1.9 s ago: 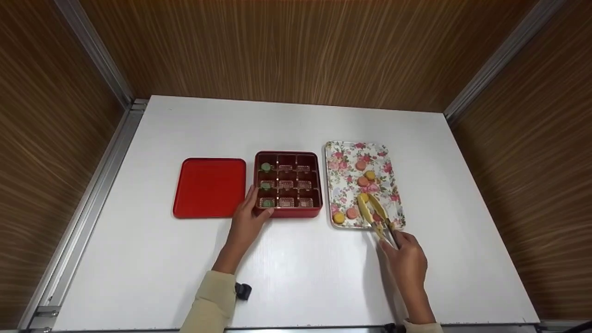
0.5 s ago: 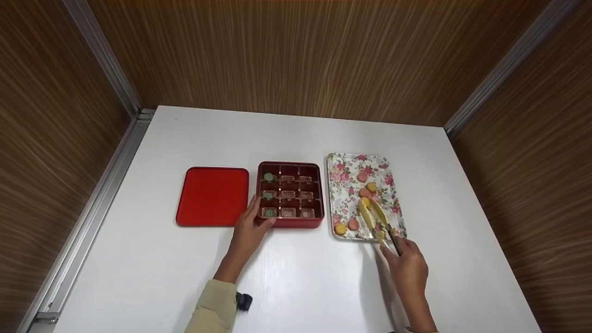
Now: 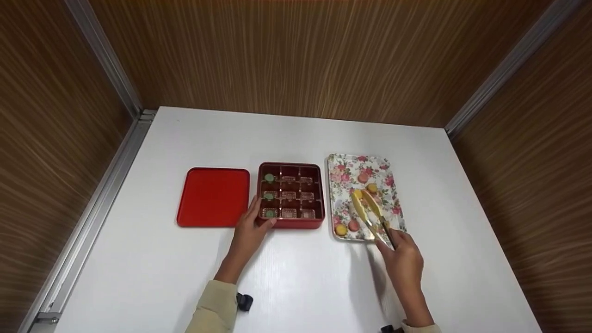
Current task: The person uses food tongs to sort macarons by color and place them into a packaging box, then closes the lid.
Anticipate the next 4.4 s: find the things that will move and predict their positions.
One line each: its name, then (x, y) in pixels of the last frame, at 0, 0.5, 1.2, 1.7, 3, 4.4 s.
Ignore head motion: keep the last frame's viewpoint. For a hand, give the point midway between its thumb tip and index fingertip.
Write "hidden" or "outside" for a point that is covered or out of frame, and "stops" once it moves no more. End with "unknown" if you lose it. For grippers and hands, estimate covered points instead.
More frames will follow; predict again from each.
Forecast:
yellow food tongs: (373, 217) (346, 210) (317, 222) (316, 225) (365, 209) (386, 207)
yellow macaron: (358, 193) (327, 186) (293, 202) (287, 213) stops
right hand: (387, 232) (360, 222) (333, 233) (331, 235) (379, 222) (401, 218)

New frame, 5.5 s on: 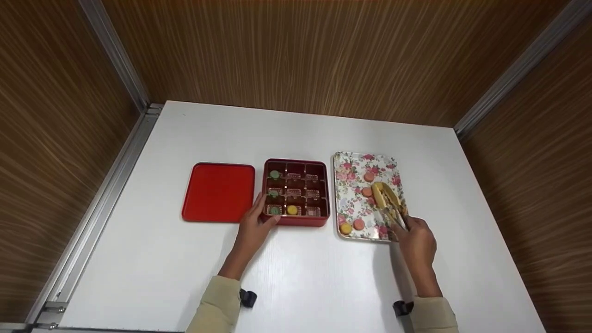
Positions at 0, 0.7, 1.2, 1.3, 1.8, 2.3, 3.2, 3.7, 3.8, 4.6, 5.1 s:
yellow food tongs: (390, 206) (383, 199) (368, 196) (364, 196) (335, 201) (317, 203) (327, 205) (348, 213) (351, 216) (362, 239) (365, 241)
yellow macaron: (377, 186) (369, 178) (351, 174) (346, 174) (315, 178) (297, 185) (295, 193) stops
right hand: (404, 218) (399, 213) (383, 211) (379, 211) (352, 212) (335, 214) (343, 216) (364, 226) (368, 228) (378, 252) (382, 254)

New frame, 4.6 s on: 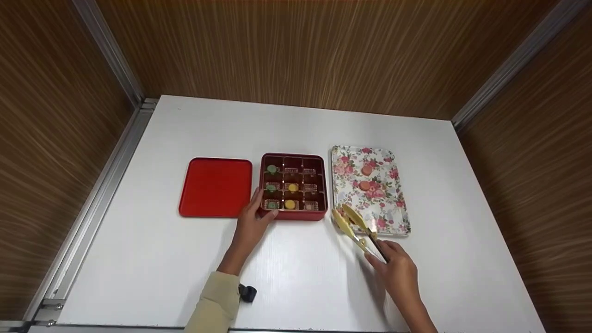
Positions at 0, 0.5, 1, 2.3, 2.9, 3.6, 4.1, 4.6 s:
yellow food tongs: (360, 232) (363, 234) (366, 235) (369, 234) (367, 223) (360, 203) (340, 191) (317, 180)
yellow macaron: (343, 223) (343, 223) (343, 223) (349, 215) (347, 203) (341, 183) (321, 173) (299, 166)
right hand: (376, 245) (379, 247) (382, 247) (386, 246) (383, 235) (375, 216) (354, 202) (333, 190)

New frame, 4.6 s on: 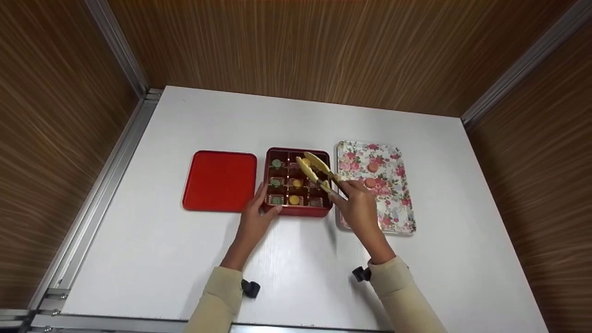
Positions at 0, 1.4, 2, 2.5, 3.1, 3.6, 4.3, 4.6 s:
yellow food tongs: (323, 177) (325, 182) (379, 210) (383, 228) (384, 233) (384, 234) (382, 228) (376, 220)
pink macaron: hidden hidden (367, 211) (367, 211) (367, 211) (367, 211) (362, 205) (356, 197)
right hand: (338, 187) (342, 196) (394, 228) (400, 243) (400, 247) (401, 248) (398, 242) (392, 236)

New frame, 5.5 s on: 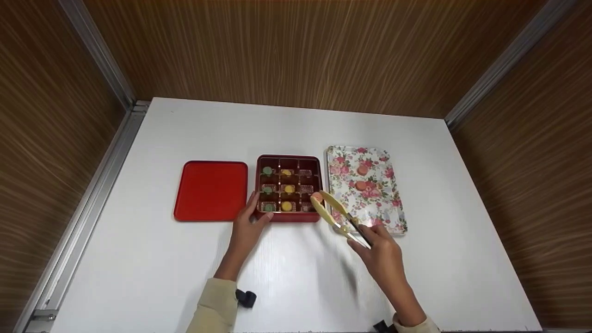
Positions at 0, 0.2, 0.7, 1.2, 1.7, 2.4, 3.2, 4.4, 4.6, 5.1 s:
yellow food tongs: (339, 218) (337, 219) (337, 220) (342, 218) (358, 212) (373, 204) (373, 204) (373, 205) (372, 204) (365, 199)
pink macaron: (317, 197) (313, 199) (306, 208) stops
pink macaron: (361, 185) (361, 185) (361, 185) (361, 185) (361, 185) (361, 185) (361, 185) (360, 185) (358, 185) (350, 179)
right hand: (357, 233) (354, 233) (353, 233) (358, 231) (373, 224) (387, 217) (386, 216) (385, 217) (385, 216) (379, 214)

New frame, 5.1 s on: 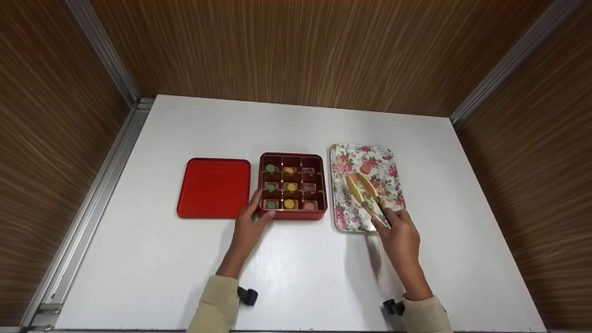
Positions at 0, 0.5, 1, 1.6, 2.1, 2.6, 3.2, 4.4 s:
yellow food tongs: (368, 198) (353, 199) (336, 198) (330, 199) (345, 196) (362, 187) (376, 185) (376, 187)
pink macaron: (352, 178) (335, 175) (317, 177) (311, 188) stops
right hand: (382, 212) (367, 211) (350, 211) (346, 211) (360, 206) (377, 199) (389, 198) (389, 199)

